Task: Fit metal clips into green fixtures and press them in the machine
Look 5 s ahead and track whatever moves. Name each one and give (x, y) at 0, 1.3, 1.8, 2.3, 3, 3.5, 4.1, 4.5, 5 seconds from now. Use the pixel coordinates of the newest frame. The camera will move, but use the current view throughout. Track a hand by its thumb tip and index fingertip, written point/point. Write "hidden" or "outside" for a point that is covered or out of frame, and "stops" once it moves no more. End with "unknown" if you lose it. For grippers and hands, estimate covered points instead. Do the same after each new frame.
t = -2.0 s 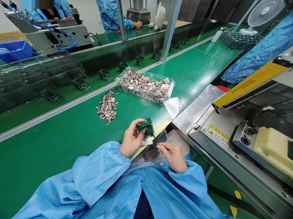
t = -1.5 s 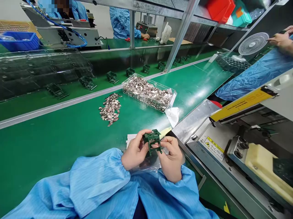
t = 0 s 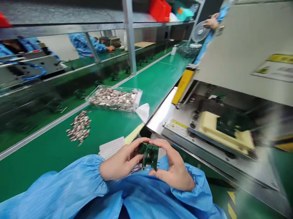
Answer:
green plastic fixture: (149, 155) (228, 124) hidden hidden hidden hidden hidden hidden hidden
green plastic fixture: (229, 123) (166, 138) (170, 136) (6, 143) (11, 133) stops
green plastic fixture: hidden hidden hidden outside outside outside (36, 173) (38, 174) (45, 158)
small metal clip: hidden hidden hidden hidden hidden hidden (98, 113) (100, 116) (114, 121)
left hand: (143, 156)/(152, 140) (168, 145)/(172, 131) (166, 144)/(170, 129) (9, 138)/outside outside outside (46, 180)/(11, 167) (50, 179)/(35, 156) (60, 159)/(49, 156)
right hand: (148, 174)/(152, 144) (292, 174)/(286, 177) unknown

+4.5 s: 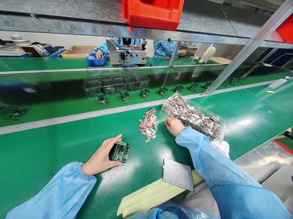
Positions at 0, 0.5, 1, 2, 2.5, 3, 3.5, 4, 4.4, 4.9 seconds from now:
green plastic fixture: (119, 152) (134, 147) (182, 166) (188, 183) (189, 186) (191, 187) (192, 188) (190, 188) (189, 189) (188, 191)
small metal clip: (165, 123) (179, 139) (198, 173) hidden hidden hidden hidden hidden hidden hidden
left hand: (122, 161)/(122, 134) (143, 158)/(133, 144) (194, 184)/(179, 161) (191, 195)/(188, 173) (189, 191)/(188, 176) (187, 189)/(187, 175) (189, 194)/(188, 175) (188, 191)/(186, 176) (190, 190)/(187, 176) (189, 191)/(189, 179)
right hand: (168, 125)/(165, 124) (182, 143)/(178, 141) (202, 180)/(195, 174) (195, 195)/(193, 196) (195, 195)/(193, 196) (192, 193)/(194, 196) (197, 191)/(195, 195) (196, 190)/(195, 194) (194, 190)/(193, 196) (191, 193)/(199, 200)

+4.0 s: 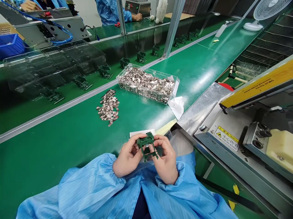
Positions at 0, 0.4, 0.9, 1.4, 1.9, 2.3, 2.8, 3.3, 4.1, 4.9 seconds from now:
green plastic fixture: (147, 145) (145, 147) (145, 149) (145, 140) (156, 131) (157, 129) (154, 127) (152, 128) (158, 139) (160, 141)
ribbed sheet of metal strips: (141, 134) (141, 134) (141, 134) (141, 134) (144, 140) (143, 140) (137, 138) stops
left hand: (146, 148)/(146, 137) (146, 147)/(146, 138) (145, 148)/(146, 139) (149, 143)/(144, 132) (157, 133)/(154, 123) (155, 133)/(154, 122) (157, 132)/(150, 121) (156, 132)/(149, 121) (158, 143)/(154, 131) (157, 146)/(155, 133)
right hand: (152, 145)/(152, 148) (149, 146)/(151, 150) (147, 149)/(155, 151) (162, 148)/(162, 145) (155, 147)/(157, 148) (154, 149)/(155, 149) (166, 151)/(156, 153) (166, 154)/(163, 149) (161, 142)/(161, 143) (159, 141)/(162, 145)

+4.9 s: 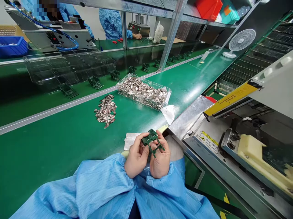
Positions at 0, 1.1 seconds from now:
green plastic fixture: (276, 158) outside
green plastic fixture: (152, 142) outside
left hand: (149, 145)/(148, 134) outside
right hand: (152, 141)/(154, 145) outside

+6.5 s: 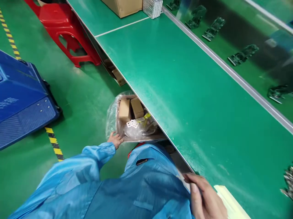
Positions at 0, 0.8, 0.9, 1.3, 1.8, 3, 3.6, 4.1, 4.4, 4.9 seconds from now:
plastic-lined cardboard box: (135, 119) (134, 129) (133, 131) (128, 133) (126, 134) hidden hidden hidden hidden hidden
left hand: (125, 140)/(124, 140) (109, 158)/(117, 159) (109, 159)/(116, 160) (107, 161)/(114, 162) (108, 163)/(114, 163) unknown
right hand: (182, 180)/(177, 170) (136, 154)/(132, 155) (136, 155)/(132, 156) (137, 154)/(131, 151) (135, 155)/(131, 153) unknown

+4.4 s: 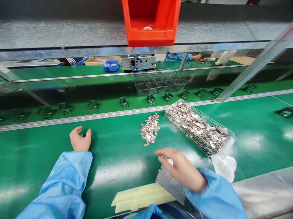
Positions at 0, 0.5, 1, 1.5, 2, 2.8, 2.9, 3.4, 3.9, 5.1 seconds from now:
green plastic fixture: (93, 105) (95, 104) (113, 134) (118, 147) (147, 174) (151, 185) (151, 185) (148, 193) (166, 164) (179, 173)
ribbed sheet of metal strips: (170, 184) (170, 184) (170, 184) (170, 184) (170, 184) (170, 184) (170, 184) (170, 184) (169, 182) (173, 193)
small metal clip: hidden (157, 131) (161, 137) (174, 205) (157, 191) hidden hidden hidden hidden hidden
left hand: (90, 129)/(81, 126) (98, 104)/(86, 99) (114, 135)/(109, 128) (115, 160)/(120, 136) (153, 191)/(145, 169) (149, 189)/(150, 176) (149, 189)/(151, 177) (152, 198)/(154, 187) (174, 176)/(167, 160) (188, 181)/(183, 167)
right hand: (160, 157)/(153, 154) (156, 132)/(159, 135) (161, 138)/(158, 137) (176, 207)/(173, 202) (160, 194)/(160, 194) (154, 187)/(155, 190) (153, 189)/(156, 190) (156, 200)/(159, 204) (186, 198)/(178, 206) (186, 211)/(177, 212)

